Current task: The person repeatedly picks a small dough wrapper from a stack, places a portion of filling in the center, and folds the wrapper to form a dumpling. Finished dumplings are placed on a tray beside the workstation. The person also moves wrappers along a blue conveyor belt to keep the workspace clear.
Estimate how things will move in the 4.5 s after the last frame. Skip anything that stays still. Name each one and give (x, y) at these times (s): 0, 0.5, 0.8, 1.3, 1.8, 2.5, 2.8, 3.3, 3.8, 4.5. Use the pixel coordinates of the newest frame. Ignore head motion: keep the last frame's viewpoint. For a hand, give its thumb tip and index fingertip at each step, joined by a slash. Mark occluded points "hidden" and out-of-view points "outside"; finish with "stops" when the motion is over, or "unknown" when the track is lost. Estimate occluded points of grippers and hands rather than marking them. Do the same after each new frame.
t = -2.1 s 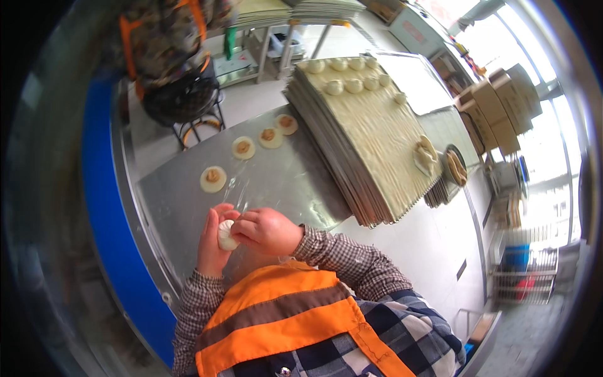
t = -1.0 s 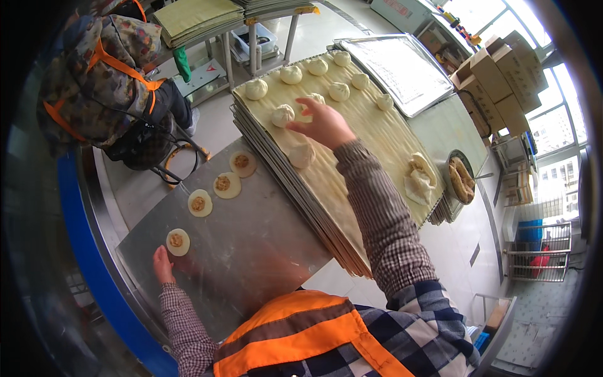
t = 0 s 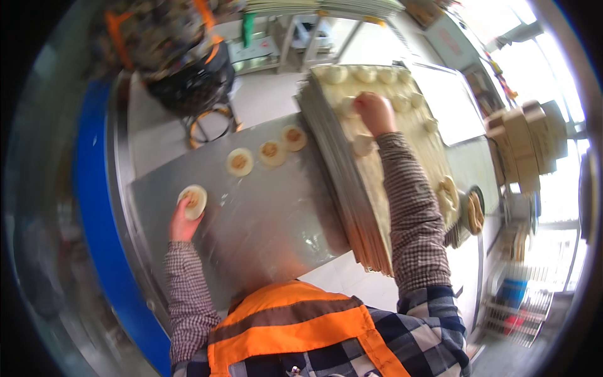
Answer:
dough wrapper with filling: (192, 202) (165, 270) (142, 300) (142, 313) (156, 315) (163, 311) (154, 306) (160, 307) (172, 300) (142, 294)
left hand: (186, 197)/(189, 193) (185, 246)/(184, 224) (170, 269)/(170, 246) (176, 279)/(177, 261) (184, 276)/(184, 259) (190, 277)/(189, 259) (176, 267)/(175, 246) (178, 264)/(183, 254) (196, 265)/(200, 253) (151, 256)/(178, 262)
right hand: (358, 102)/(358, 104) (226, 213)/(222, 205) (178, 257)/(178, 248) (169, 273)/(167, 265) (180, 269)/(178, 261) (186, 273)/(187, 267) (187, 267)/(187, 260) (186, 270)/(185, 262) (197, 272)/(196, 265) (172, 269)/(172, 262)

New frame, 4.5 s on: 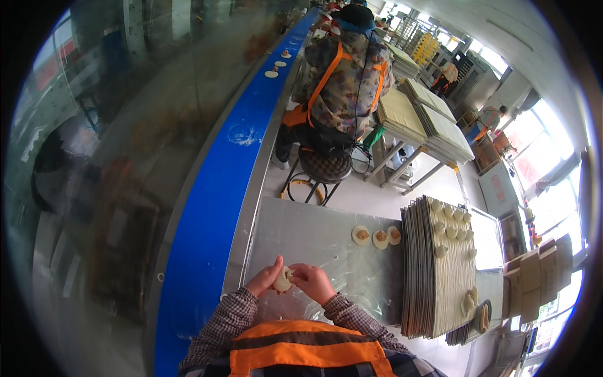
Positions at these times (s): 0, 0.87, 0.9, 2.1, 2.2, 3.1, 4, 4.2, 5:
dough wrapper with filling: (282, 279) (268, 266) (268, 266) (303, 274) (303, 274) (301, 274) (351, 278) (351, 277) (346, 274)
dough wrapper with filling: (271, 74) (271, 74) (271, 74) (271, 74) (222, 147) (201, 223) (319, 245) (339, 235) (331, 234)
left hand: (279, 257)/(292, 275) (264, 252)/(278, 261) (265, 252)/(278, 262) (230, 173)/(225, 174) (230, 166)/(222, 163) (196, 239)/(189, 234) (287, 240)/(289, 235) (322, 228)/(321, 223) (336, 262)/(338, 271)
right hand: (294, 277)/(294, 272) (282, 269)/(282, 261) (282, 269)/(282, 261) (311, 279)/(315, 280) (310, 280)/(314, 281) (308, 278)/(312, 277) (346, 282)/(348, 282) (346, 282)/(348, 282) (346, 279)/(347, 275)

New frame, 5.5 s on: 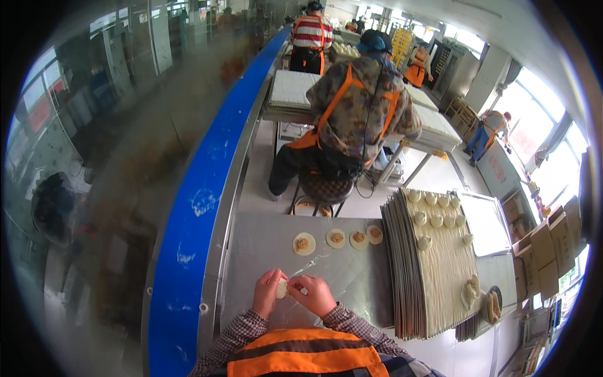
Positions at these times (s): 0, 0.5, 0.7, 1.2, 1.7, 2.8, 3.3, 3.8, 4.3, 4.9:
dough wrapper with filling: (281, 287) (272, 294) (271, 294) (382, 272) (452, 241) stops
dough wrapper with filling: (303, 244) (303, 244) (303, 244) (303, 244) (303, 244) (297, 265) (276, 288) (270, 290) (259, 296) (260, 296)
left hand: (278, 272)/(286, 277) (271, 271)/(281, 282) (266, 273)/(279, 281) (353, 251)/(364, 251) (309, 276)/(317, 285) (295, 259)/(297, 257) (281, 286)/(282, 279) (274, 285)/(278, 282) (264, 293)/(269, 289) (263, 294)/(268, 292)
right hand: (291, 289)/(291, 283) (278, 296)/(277, 287) (276, 298)/(278, 290) (381, 282)/(390, 263) (449, 241)/(453, 236) (318, 257)/(316, 254) (285, 275)/(286, 273) (284, 285)/(283, 283) (269, 293)/(271, 289) (266, 294)/(268, 291)

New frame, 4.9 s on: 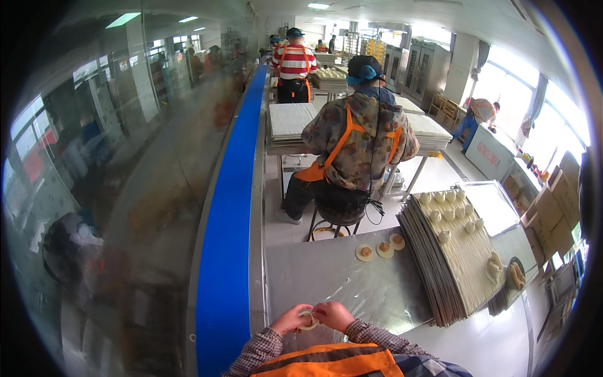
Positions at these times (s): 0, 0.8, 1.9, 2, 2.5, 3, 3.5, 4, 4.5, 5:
dough wrapper with filling: (308, 319) (308, 323) (309, 315) (307, 312) (305, 307) (310, 306) (324, 305) (336, 305) (382, 291) (461, 233)
left hand: (311, 317)/(313, 314) (306, 319)/(310, 316) (296, 301)/(310, 311) (292, 298)/(309, 306) (291, 291)/(309, 301) (298, 293)/(313, 298) (319, 288)/(325, 299) (325, 285)/(339, 299) (368, 273)/(381, 284) (365, 259)/(359, 259)
right hand: (315, 315)/(315, 313) (314, 320)/(315, 318) (317, 314)/(316, 311) (316, 312)/(316, 308) (314, 307)/(313, 303) (319, 306)/(317, 299) (331, 305)/(330, 299) (343, 305)/(342, 297) (385, 296)/(387, 282) (456, 237)/(461, 228)

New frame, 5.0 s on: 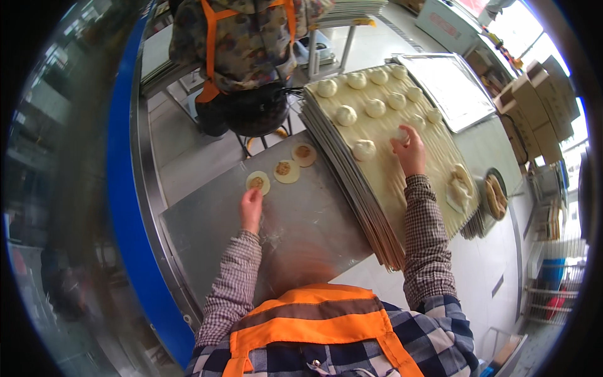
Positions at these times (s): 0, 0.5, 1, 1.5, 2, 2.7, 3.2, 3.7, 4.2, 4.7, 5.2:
dough wrapper with filling: (257, 183) (264, 184) (251, 248) (232, 269) (242, 276) (248, 260) (269, 241) (293, 232) (298, 217) (301, 200) (308, 195)
left hand: (264, 189)/(261, 188) (270, 188)/(261, 179) (255, 240)/(256, 230) (244, 261)/(243, 249) (251, 266)/(255, 254) (254, 253)/(258, 243) (275, 237)/(277, 229) (297, 227)/(300, 220) (297, 215)/(303, 210) (292, 187)/(303, 195) (298, 180)/(310, 192)
right hand: (393, 143)/(401, 126) (408, 193)/(413, 180) (266, 233)/(266, 233) (245, 258)/(245, 251) (256, 262)/(255, 256) (264, 253)/(264, 249) (284, 238)/(283, 234) (301, 227)/(300, 221) (304, 214)/(304, 210) (309, 202)/(310, 197) (315, 199)/(314, 194)

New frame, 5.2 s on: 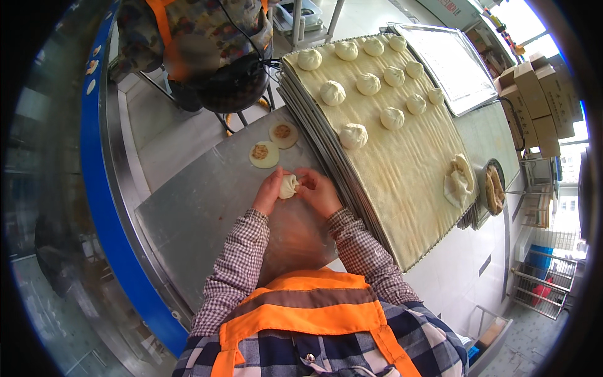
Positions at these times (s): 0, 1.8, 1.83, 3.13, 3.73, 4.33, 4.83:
dough wrapper with filling: (287, 186) (307, 169) (307, 169) (307, 169) (307, 169) (307, 169) hidden
dough wrapper with filling: (91, 87) (91, 87) (91, 87) (123, 296) (168, 271) (281, 209) (305, 174)
dough wrapper with filling: (92, 67) (92, 67) (92, 67) (115, 247) (141, 262) (309, 195) (296, 201)
left hand: (277, 166)/(292, 176) (147, 201)/(149, 200) (129, 204)/(131, 203) (153, 293)/(144, 284) (169, 319)/(166, 314) (271, 202)/(274, 190) (278, 178)/(283, 168)
right hand: (296, 187)/(296, 180) (293, 162)/(291, 150) (274, 160)/(271, 148) (124, 238)/(122, 222) (144, 269)/(138, 248) (316, 196)/(319, 186) (296, 169)/(299, 153)

